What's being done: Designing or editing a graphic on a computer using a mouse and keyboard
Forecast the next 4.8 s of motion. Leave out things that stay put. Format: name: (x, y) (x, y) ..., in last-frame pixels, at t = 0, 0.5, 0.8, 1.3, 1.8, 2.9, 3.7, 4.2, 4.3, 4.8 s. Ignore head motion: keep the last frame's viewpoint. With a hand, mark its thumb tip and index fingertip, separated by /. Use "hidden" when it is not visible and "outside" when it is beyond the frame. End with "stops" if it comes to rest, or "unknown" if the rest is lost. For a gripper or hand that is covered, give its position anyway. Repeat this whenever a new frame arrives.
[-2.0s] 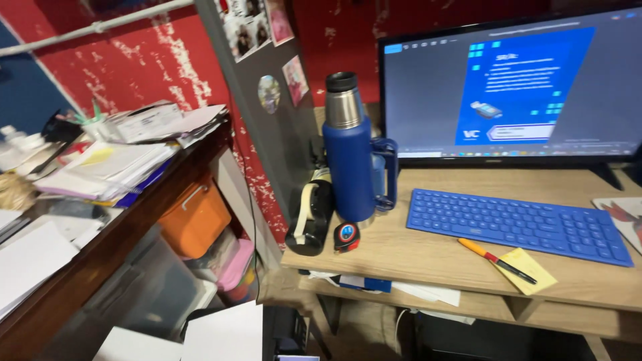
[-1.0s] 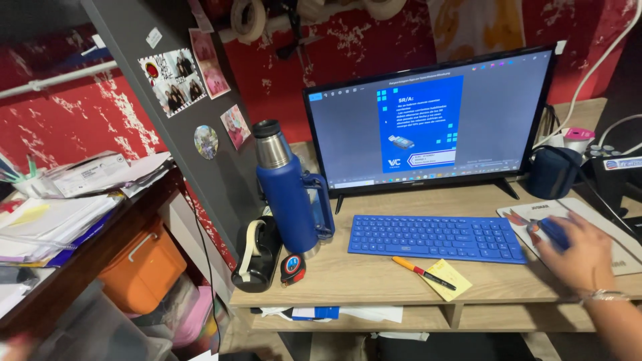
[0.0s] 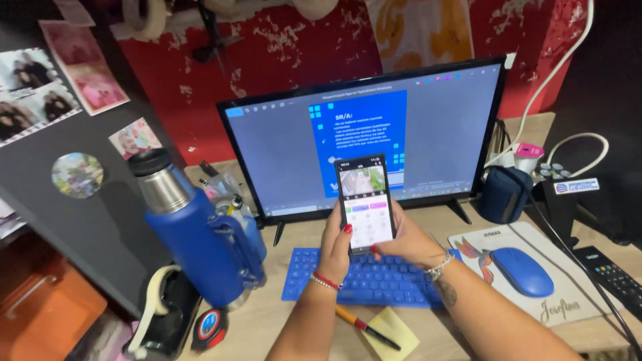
black smartphone: (365, 204) (376, 214) (375, 216) (354, 241) (363, 232) (379, 220) (377, 221) (376, 221) (373, 225) (361, 237)
left hand: (352, 224)/(345, 193) (371, 252)/(358, 204) (370, 244)/(357, 205) (339, 220)/(340, 203) (341, 224)/(344, 198) (366, 239)/(364, 205) (366, 239)/(365, 205) (357, 234)/(360, 205) (334, 219)/(347, 206) (327, 223)/(360, 209)
right hand: (368, 253)/(369, 204) (387, 257)/(382, 207) (389, 257)/(378, 215) (366, 279)/(358, 238) (371, 252)/(365, 234) (393, 223)/(377, 221) (389, 238)/(378, 224) (388, 233)/(378, 223) (389, 234)/(373, 228) (375, 250)/(362, 238)

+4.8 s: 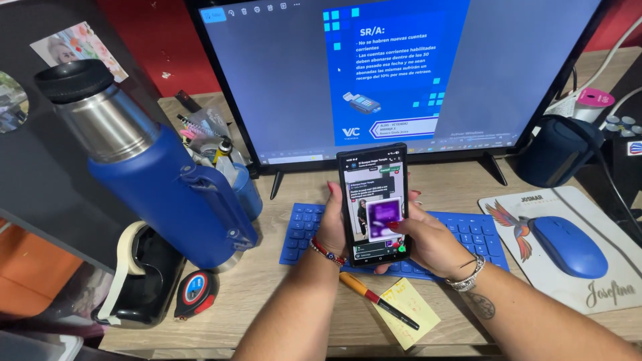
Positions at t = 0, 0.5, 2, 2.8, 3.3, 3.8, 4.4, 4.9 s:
left hand: (332, 186)/(374, 170) (334, 187)/(389, 175) (330, 191)/(393, 177) (331, 185)/(396, 174) (332, 185)/(398, 177) stops
right hand: (391, 222)/(376, 207) (390, 231)/(374, 209) (387, 238)/(371, 217) (388, 238)/(371, 215) (390, 242)/(375, 215) (386, 241)/(372, 221) (390, 231)/(373, 211) (388, 238)/(377, 214)

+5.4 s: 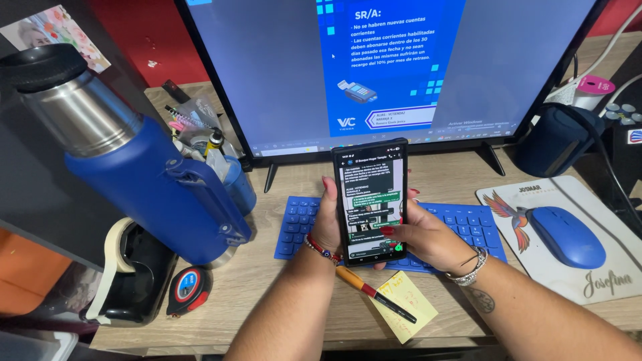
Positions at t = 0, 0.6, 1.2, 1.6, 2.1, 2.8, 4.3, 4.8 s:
black smartphone: (371, 202) (371, 200) (370, 201) (370, 201) (364, 206) (294, 344) hidden hidden
blue computer mouse: (564, 237) (564, 237) (564, 237) (564, 237) (564, 237) (564, 237) (548, 230) (541, 227)
left hand: (323, 181)/(394, 173) (270, 264)/(331, 255) (315, 193)/(384, 181) (324, 185)/(392, 172) (319, 187)/(387, 169) outside/(244, 349) unknown
right hand: (381, 235)/(367, 205) (382, 239)/(370, 212) (380, 242)/(369, 218) (380, 246)/(370, 219) (370, 271)/(366, 214) outside/(300, 327) (528, 234)/(543, 206) (529, 227)/(533, 204)

